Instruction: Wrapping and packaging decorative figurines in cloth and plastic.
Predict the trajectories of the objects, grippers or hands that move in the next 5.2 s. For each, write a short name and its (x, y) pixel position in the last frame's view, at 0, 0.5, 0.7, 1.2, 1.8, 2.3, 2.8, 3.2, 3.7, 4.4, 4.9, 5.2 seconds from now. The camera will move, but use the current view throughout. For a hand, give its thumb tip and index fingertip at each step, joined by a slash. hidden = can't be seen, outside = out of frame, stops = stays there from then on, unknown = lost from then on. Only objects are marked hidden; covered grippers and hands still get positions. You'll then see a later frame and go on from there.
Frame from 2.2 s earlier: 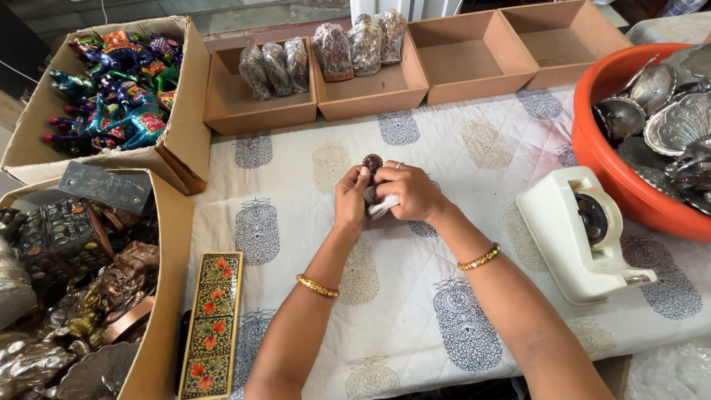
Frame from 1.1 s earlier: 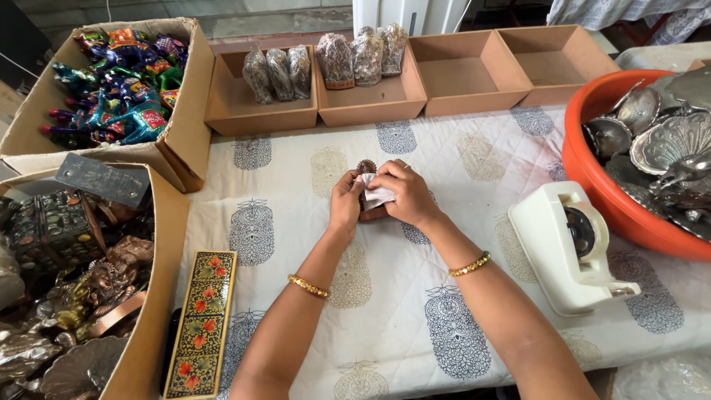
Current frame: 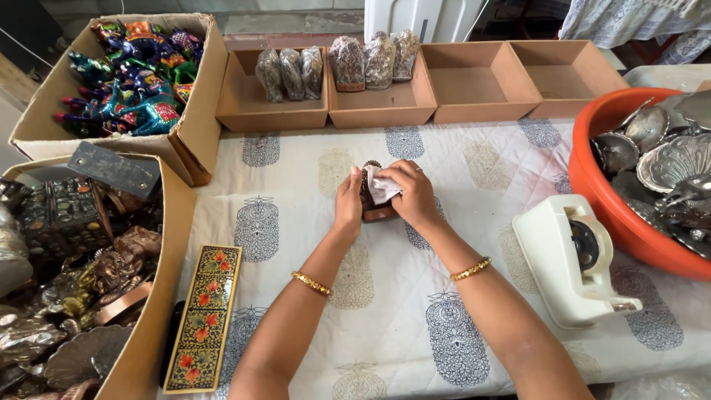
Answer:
copper-brown deity figurine: (374, 196) (372, 193) (370, 194) (369, 190) (369, 191) (374, 206) (367, 194) (381, 200) (379, 202) (383, 211) (382, 205) (379, 203)
small white wiping cloth: (382, 186) (384, 190) (375, 196) (390, 206) (387, 207) (374, 189) (378, 219) (401, 182) (404, 192) (386, 189) (389, 196) (416, 187)
left hand: (354, 168)/(373, 174) (345, 169)/(364, 178) (343, 168)/(365, 177) (359, 173)/(373, 175) (358, 174)/(372, 180) (349, 171)/(370, 181) (362, 176)/(368, 186) (368, 177)/(381, 182) (369, 176)/(379, 184) (348, 174)/(379, 177) (346, 169)/(384, 171) (356, 168)/(382, 173)
right hand: (395, 187)/(382, 176) (393, 189)/(384, 183) (387, 198)/(377, 192) (401, 203)/(386, 201) (401, 204)/(385, 201) (389, 193)/(373, 184) (391, 214)/(377, 212) (410, 184)/(394, 175) (407, 190)/(396, 182) (397, 193)/(378, 188) (395, 195)/(386, 189) (418, 178)/(421, 168)

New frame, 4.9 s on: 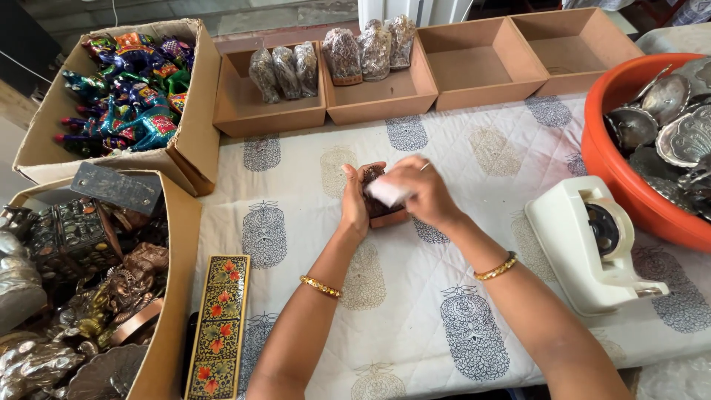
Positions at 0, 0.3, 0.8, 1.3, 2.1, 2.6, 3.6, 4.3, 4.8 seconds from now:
copper-brown deity figurine: (382, 200) (379, 198) (378, 196) (377, 195) (371, 190) stops
small white wiping cloth: (389, 191) (416, 180) (409, 189) (408, 190) (383, 206) (373, 223) (400, 200) (405, 207) (392, 219)
left hand: (344, 166)/(383, 165) (354, 164)/(380, 167) (352, 166)/(378, 165) (348, 165)/(377, 164) (339, 166)/(377, 165) (341, 167)/(373, 163) stops
right hand: (395, 189)/(385, 184) (418, 170)/(420, 159) (409, 194)/(413, 189) (412, 201)/(415, 187) (398, 196)/(383, 200) (381, 213)/(375, 212) (412, 196)/(400, 193) (402, 207)/(397, 204) (393, 219)/(386, 213)

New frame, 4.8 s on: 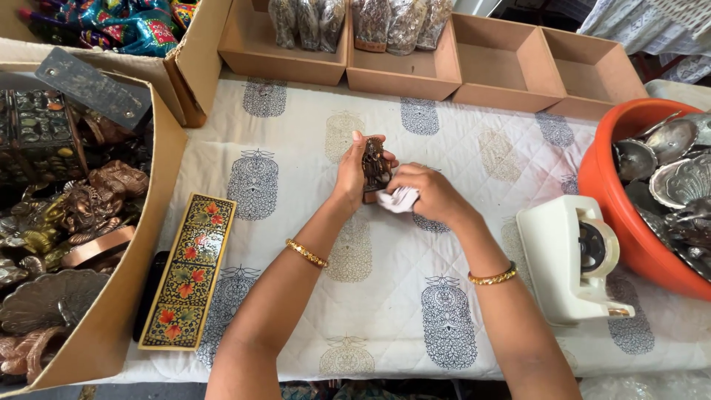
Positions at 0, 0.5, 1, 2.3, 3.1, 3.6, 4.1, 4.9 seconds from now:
copper-brown deity figurine: (375, 169) (383, 179) (386, 182) (382, 177) (386, 189) (387, 172) (386, 189) (384, 189)
small white wiping cloth: (398, 200) (390, 157) (398, 161) (389, 180) (399, 168) (395, 200) (400, 165) (399, 164)
left hand: (356, 131)/(383, 140) (361, 135)/(392, 148) (369, 138)/(393, 150) (376, 144)/(389, 141) (374, 146)/(397, 155) (372, 144)/(403, 145) (375, 146)/(404, 146) (375, 148)/(394, 152)
right hand: (398, 200)/(393, 193) (402, 164)/(392, 141) (410, 164)/(399, 147) (400, 184)/(394, 170) (407, 174)/(394, 149) (404, 206)/(389, 199) (406, 166)/(401, 151) (413, 168)/(401, 151)

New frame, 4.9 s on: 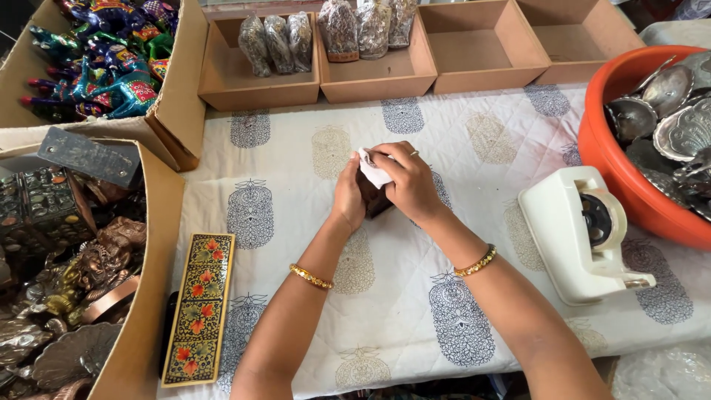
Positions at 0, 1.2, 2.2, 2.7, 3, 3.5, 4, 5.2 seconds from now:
copper-brown deity figurine: (372, 193) (374, 186) (370, 186) (364, 181) (367, 184) (369, 185) (364, 177) (368, 185)
small white wiping cloth: (374, 169) (389, 170) (404, 190) (375, 216) (388, 199) (397, 194) (381, 211) (397, 200)
left hand: (354, 155)/(375, 155) (349, 151)/(381, 148) (343, 153)/(375, 150) stops
right hand: (391, 170)/(373, 156) (395, 169)/(381, 160) (416, 184)/(395, 186) (382, 213)/(368, 210) (400, 195)/(383, 196) (406, 191)/(392, 190) (382, 210)/(375, 205) (407, 199)/(394, 193)

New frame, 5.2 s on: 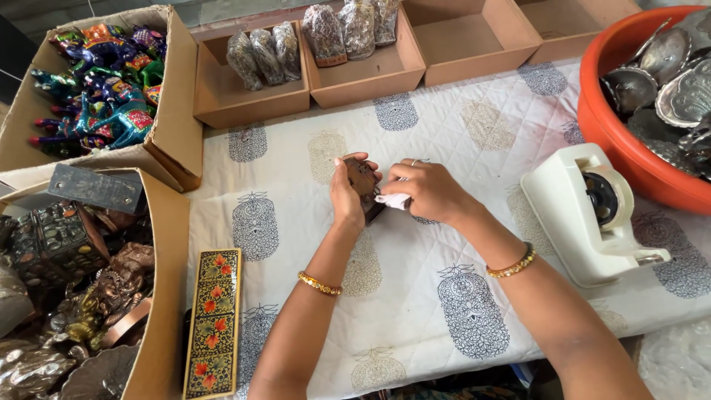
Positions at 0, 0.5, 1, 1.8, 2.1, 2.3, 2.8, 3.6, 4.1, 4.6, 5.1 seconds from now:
small white wiping cloth: (393, 199) (381, 215) (405, 172) (385, 176) (367, 187) (375, 203) (399, 197) (378, 224) (370, 228) (387, 208) (375, 222)
left hand: (335, 158)/(363, 156) (334, 158)/(363, 157) (336, 158)/(367, 158) (340, 158)/(373, 156) (342, 160)/(368, 158) (341, 155)/(381, 155) (342, 158)/(370, 162) (339, 157)/(367, 162) (336, 158)/(363, 166) stops
right hand: (403, 197)/(389, 192) (383, 210)/(375, 210) (408, 176)/(398, 167) (393, 182)/(373, 167) (376, 186)/(357, 170) (383, 201)/(366, 193) (403, 197)/(390, 196) (384, 217)/(368, 217) (373, 221)/(362, 219) (390, 200)/(384, 201) (376, 213)/(371, 213)

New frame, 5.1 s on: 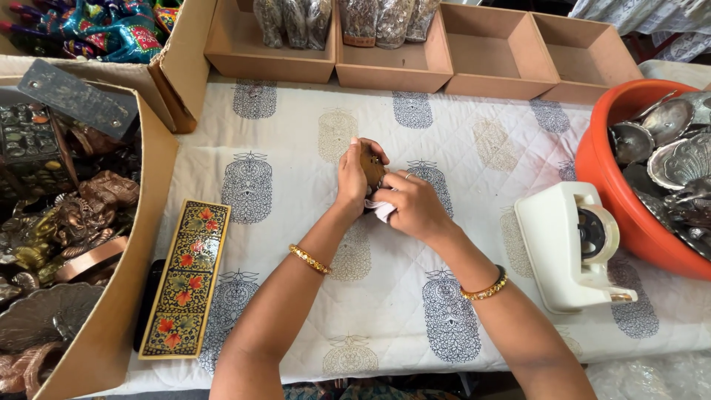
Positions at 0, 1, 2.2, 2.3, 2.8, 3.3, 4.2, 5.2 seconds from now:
copper-brown deity figurine: (372, 170) (378, 154) (384, 162) (379, 163) (370, 158) (367, 159) (358, 147) (375, 146)
small white wiping cloth: (381, 209) (412, 179) (415, 161) (405, 166) (386, 206) (397, 196) (391, 179) (407, 173)
left hand: (353, 137)/(376, 151) (374, 138)/(358, 122) (389, 158)/(395, 151) (384, 153)/(389, 147) (372, 153)/(376, 141) (368, 152)/(371, 141) (352, 140)/(353, 127) (373, 141)/(374, 124)
right hand: (384, 201)/(379, 200) (395, 180)/(398, 163) (418, 168)/(419, 147) (415, 175)/(408, 149) (384, 201)/(386, 199) (397, 202)/(398, 200) (381, 186)/(391, 165) (398, 178)/(407, 161)

